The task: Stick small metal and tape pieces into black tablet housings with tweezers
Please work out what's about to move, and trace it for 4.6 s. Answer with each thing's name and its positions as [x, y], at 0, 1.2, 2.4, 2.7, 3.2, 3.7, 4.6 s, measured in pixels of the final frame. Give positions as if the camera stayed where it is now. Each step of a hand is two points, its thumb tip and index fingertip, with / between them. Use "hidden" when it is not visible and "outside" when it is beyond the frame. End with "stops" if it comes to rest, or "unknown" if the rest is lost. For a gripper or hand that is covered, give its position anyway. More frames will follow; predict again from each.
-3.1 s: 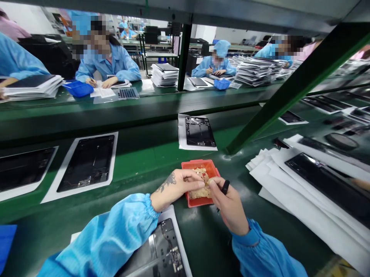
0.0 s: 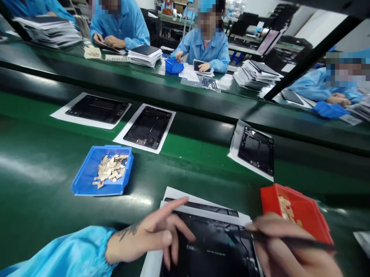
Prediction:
black tweezers: [289, 241] [209, 202] [204, 206] [204, 207] [205, 208] [205, 210] [212, 213]
left hand: [174, 224]/[191, 205] [179, 222]/[186, 224] [177, 233]/[187, 225] [178, 234]/[188, 227] [179, 230]/[184, 216] stops
right hand: [249, 213]/[246, 211] [204, 199]/[204, 199] [196, 206]/[196, 204] [197, 207]/[196, 206] [196, 208]/[196, 207] [197, 209]/[196, 209] [204, 212]/[204, 210]

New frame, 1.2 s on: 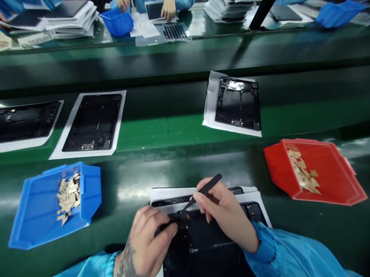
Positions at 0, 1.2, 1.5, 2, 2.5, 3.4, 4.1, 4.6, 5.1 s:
black tweezers: [202, 192] [199, 197] [198, 199] [200, 200] [199, 204] [208, 205] [209, 204] [214, 221] [204, 234]
left hand: [171, 230]/[180, 227] [175, 237]/[183, 225] [176, 238]/[184, 227] [175, 234]/[178, 216] [175, 233]/[178, 215] [177, 232]/[178, 216] [177, 233]/[180, 216] [177, 238]/[186, 214] [174, 241]/[182, 223]
right hand: [195, 192]/[197, 189] [189, 201]/[188, 199] [190, 202]/[189, 201] [189, 204]/[188, 203] [190, 206]/[189, 206] [198, 206]/[199, 204] [196, 205]/[197, 204] [200, 222]/[199, 218] [194, 230]/[188, 231]

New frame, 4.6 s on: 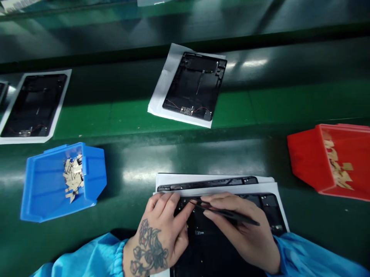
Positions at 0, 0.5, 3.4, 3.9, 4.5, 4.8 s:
black tweezers: [227, 214] [214, 225] hidden hidden [214, 186] [222, 194]
black tablet housing on white sheet: hidden hidden hidden [260, 221] [208, 194] [212, 201]
left hand: [183, 224]/[193, 202] [180, 227]/[189, 210] unknown
right hand: [210, 213]/[210, 209] [202, 219]/[196, 220] unknown

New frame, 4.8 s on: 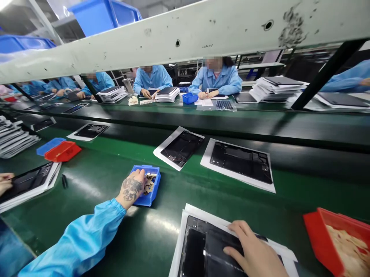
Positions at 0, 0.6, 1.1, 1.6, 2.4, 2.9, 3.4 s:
black tweezers: [236, 237] [249, 246] [267, 258] outside outside outside outside
small metal piece with tape: hidden [138, 169] [239, 236] outside outside outside outside
left hand: [145, 176]/[145, 178] [140, 170]/[140, 172] [246, 222]/[239, 225] outside/[364, 276] outside outside outside
right hand: [232, 244]/[229, 232] [230, 240]/[230, 226] [244, 244]/[241, 239] outside outside outside outside

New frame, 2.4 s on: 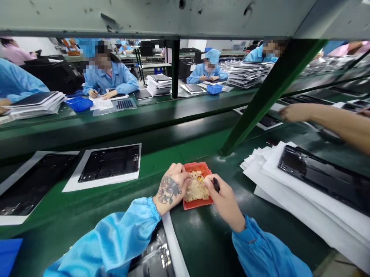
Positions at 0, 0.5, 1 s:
black tweezers: [216, 185] [219, 186] [214, 192]
left hand: [193, 180]/[191, 183] [197, 182]/[195, 183] [197, 184]/[198, 185]
right hand: [207, 179]/[206, 186] [206, 180]/[206, 182] [202, 186]/[197, 185]

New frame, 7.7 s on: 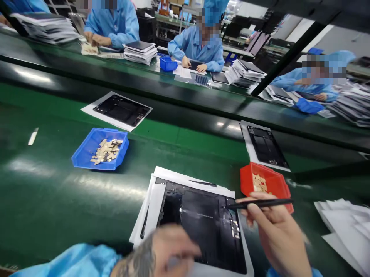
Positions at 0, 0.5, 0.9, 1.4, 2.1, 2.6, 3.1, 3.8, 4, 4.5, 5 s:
black tweezers: [260, 204] [209, 173] [200, 179] [200, 181] [199, 181] [199, 181] [198, 183] [206, 185] [202, 188] [201, 188] [205, 184]
black tablet housing on white sheet: [199, 225] [193, 215] stops
left hand: [184, 222]/[190, 216] [183, 198]/[185, 197] [177, 196]/[186, 193] [174, 197]/[183, 193] [173, 198]/[181, 192] [175, 196]/[180, 185] [175, 196]/[179, 185] [176, 196]/[180, 186] [175, 197]/[179, 187] [175, 199]/[182, 189] [175, 198]/[182, 189]
right hand: [248, 203]/[251, 194] [204, 172]/[206, 172] [196, 174]/[198, 177] [193, 180]/[194, 180] [191, 181]/[191, 180] [191, 181]/[191, 179] [190, 182]/[191, 182] [200, 186]/[199, 181] [196, 188]/[194, 183] [195, 189]/[194, 184] [196, 185]/[197, 180]

